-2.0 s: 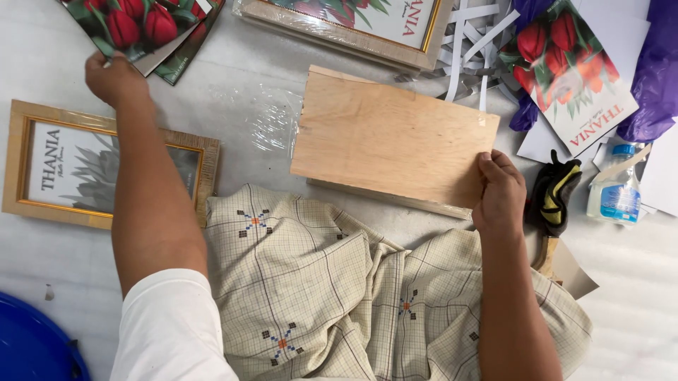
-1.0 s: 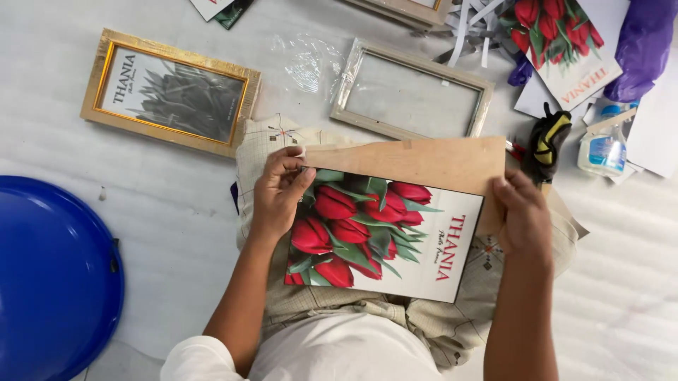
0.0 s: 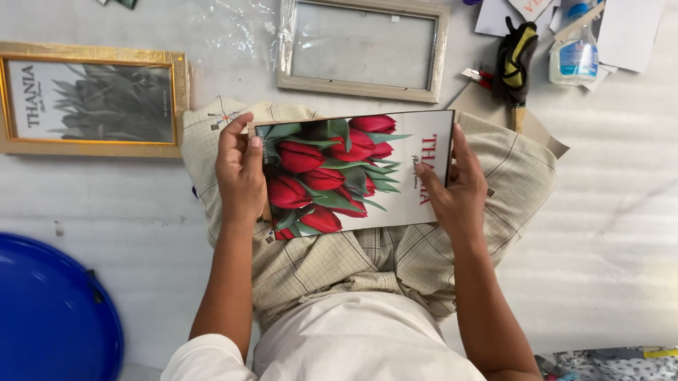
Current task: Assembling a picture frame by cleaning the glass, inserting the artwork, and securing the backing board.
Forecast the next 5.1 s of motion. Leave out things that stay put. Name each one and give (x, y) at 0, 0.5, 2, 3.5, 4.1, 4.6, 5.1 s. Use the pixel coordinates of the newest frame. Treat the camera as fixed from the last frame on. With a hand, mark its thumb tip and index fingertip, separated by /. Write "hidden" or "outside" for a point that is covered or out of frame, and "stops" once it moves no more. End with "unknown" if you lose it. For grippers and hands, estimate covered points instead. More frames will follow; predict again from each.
plywood backing board: (252, 132) (307, 277) (361, 109) (363, 147) (372, 137) (371, 138) (355, 117)
red tulip print: (355, 175) (359, 179) (415, 59) (427, 120) (447, 97) (450, 100) (415, 99)
left hand: (256, 138)/(251, 113) (323, 171)/(324, 182) (311, 98)/(317, 89) (322, 133)/(324, 108) (325, 125)/(329, 119) (325, 125)/(331, 118) (305, 76)/(306, 76)
right hand: (416, 167)/(458, 126) (423, 124)/(436, 64) (413, 112)/(422, 97) (405, 140)/(408, 135) (416, 136)/(420, 137) (417, 135)/(418, 137) (396, 148)/(401, 115)

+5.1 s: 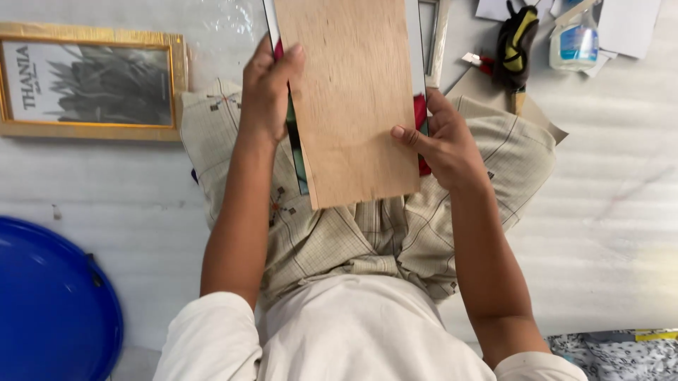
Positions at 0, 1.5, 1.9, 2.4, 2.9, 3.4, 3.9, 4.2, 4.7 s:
plywood backing board: (352, 97) (351, 94) (348, 94) (350, 76) (356, 74) (354, 83) (349, 96) (350, 96) (353, 86)
red tulip print: (416, 79) (410, 87) (412, 85) (414, 74) (423, 66) (416, 71) (408, 90) (408, 89) (414, 79)
left hand: (298, 51)/(300, 52) (304, 65)/(297, 73) (301, 63)/(296, 72) (306, 68)/(298, 68) (312, 71)/(305, 78) (309, 75)/(306, 77) (307, 71)/(305, 71) (306, 73)/(300, 79) (310, 75)/(301, 82)
right hand: (395, 132)/(401, 96) (386, 137)/(396, 118) (384, 139)/(395, 115) (384, 139)/(395, 122) (389, 139)/(399, 132) (388, 142)/(397, 126) (388, 142)/(391, 123) stops

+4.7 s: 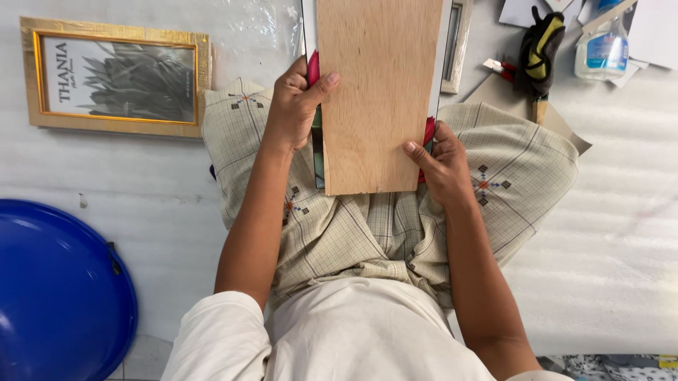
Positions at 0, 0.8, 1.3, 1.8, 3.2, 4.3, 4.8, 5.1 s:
plywood backing board: (376, 90) (373, 126) (369, 132) (372, 176) (377, 93) (389, 118) (434, 158) (439, 152)
red tulip print: (438, 85) (430, 110) (424, 115) (337, 231) (436, 103) (449, 127) (499, 177) (502, 176)
red utility knife: (506, 71) (506, 71) (506, 71) (506, 71) (506, 71) outside (537, 141) (535, 158)
left hand: (334, 78)/(324, 85) (334, 111)/(321, 90) (334, 114)/(317, 83) (217, 115)/(293, 104) (342, 106)/(345, 69) (347, 124)/(357, 98) (406, 159)/(407, 132) (401, 162)/(400, 138)
right hand: (408, 147)/(412, 133) (407, 159)/(419, 164) (398, 163)/(412, 167) (445, 183)/(450, 176) (515, 73)/(511, 64) outside (505, 137)/(513, 128) (503, 149)/(516, 134)

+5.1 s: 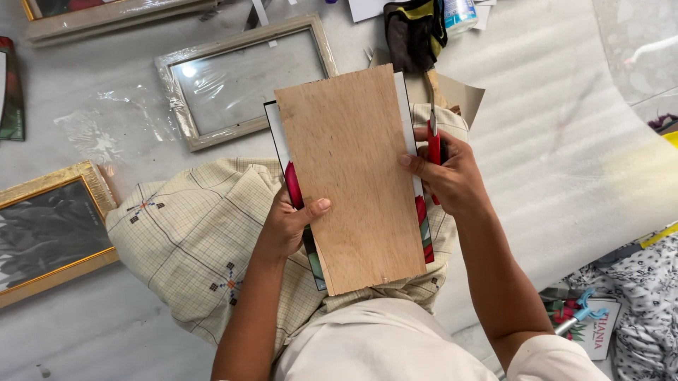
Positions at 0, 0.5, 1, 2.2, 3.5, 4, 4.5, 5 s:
plywood backing board: (354, 182) (350, 175) (349, 161) (292, 143) (286, 120) (286, 129) (305, 144) (299, 146)
red tulip print: (415, 180) (406, 150) (415, 153) (347, 127) (338, 114) (333, 119) (362, 139) (359, 138)
red utility knife: (433, 153) (433, 156) (575, 200) (452, 107) hidden (472, 147) outside (462, 56)
white foam sheet: (551, 153) (551, 153) (551, 153) (528, 150) (461, 78) (460, 80) (423, 61) (481, 62)
left hand: (327, 205)/(318, 184) (325, 199)/(314, 181) (320, 198)/(317, 165) (268, 180)/(252, 154) (262, 157)/(249, 128) (258, 163)/(251, 127) (274, 170)/(271, 143) (270, 168)/(264, 135)
right hand: (404, 158)/(409, 139) (400, 167)/(407, 150) (557, 201)/(573, 191) (442, 110)/(449, 103) (475, 153)/(484, 148) (485, 148)/(486, 140) outside (448, 49)/(451, 60)

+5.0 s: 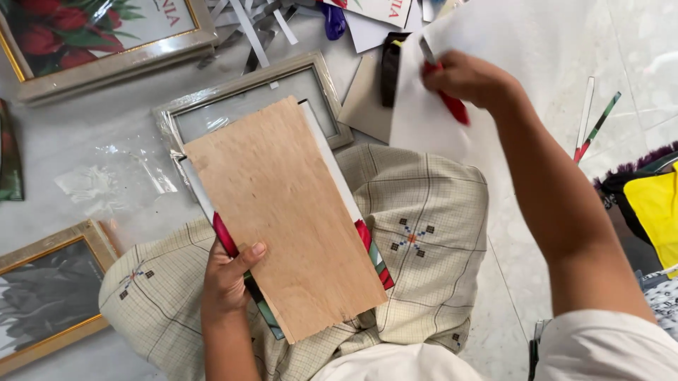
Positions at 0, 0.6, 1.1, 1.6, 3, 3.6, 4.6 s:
plywood backing board: (286, 220) (291, 223) (307, 213) (567, 205) (621, 276) (538, 152) (511, 148)
red tulip print: (347, 199) (351, 206) (374, 200) (644, 238) (582, 234) (578, 173) (544, 168)
red utility knife: (445, 87) (400, 26) (466, 49) (644, 274) (630, 348) (599, 201) (561, 194)
white foam sheet: (466, 95) (435, 109) (460, 122) (445, 125) (449, 127) (365, 84) (338, 84)
left hand: (259, 252)/(248, 216) (261, 251)/(254, 214) (273, 247)/(268, 215) (531, 219)/(541, 167) (537, 191)/(525, 165) (434, 181)/(457, 153) (463, 174)/(486, 141)
right hand: (428, 83)/(434, 94) (403, 34)/(394, 29) (468, 56)/(469, 58) (636, 274)/(617, 236) (620, 328)/(632, 308) (576, 180)/(581, 162) (543, 190)/(542, 191)

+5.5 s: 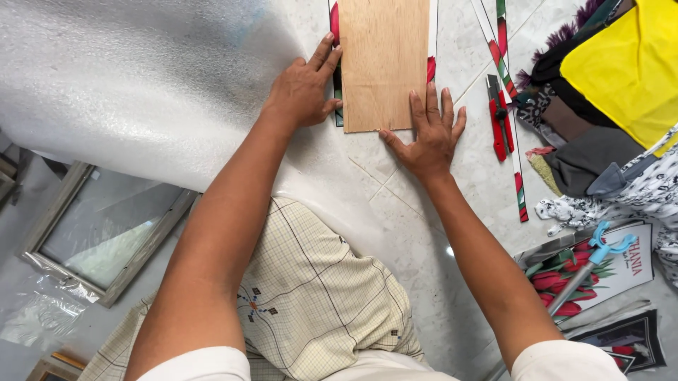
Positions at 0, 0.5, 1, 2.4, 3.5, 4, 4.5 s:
right hand: (379, 132)/(411, 91) (378, 127)/(406, 91) (381, 127)/(408, 93) (386, 126)/(419, 104) stops

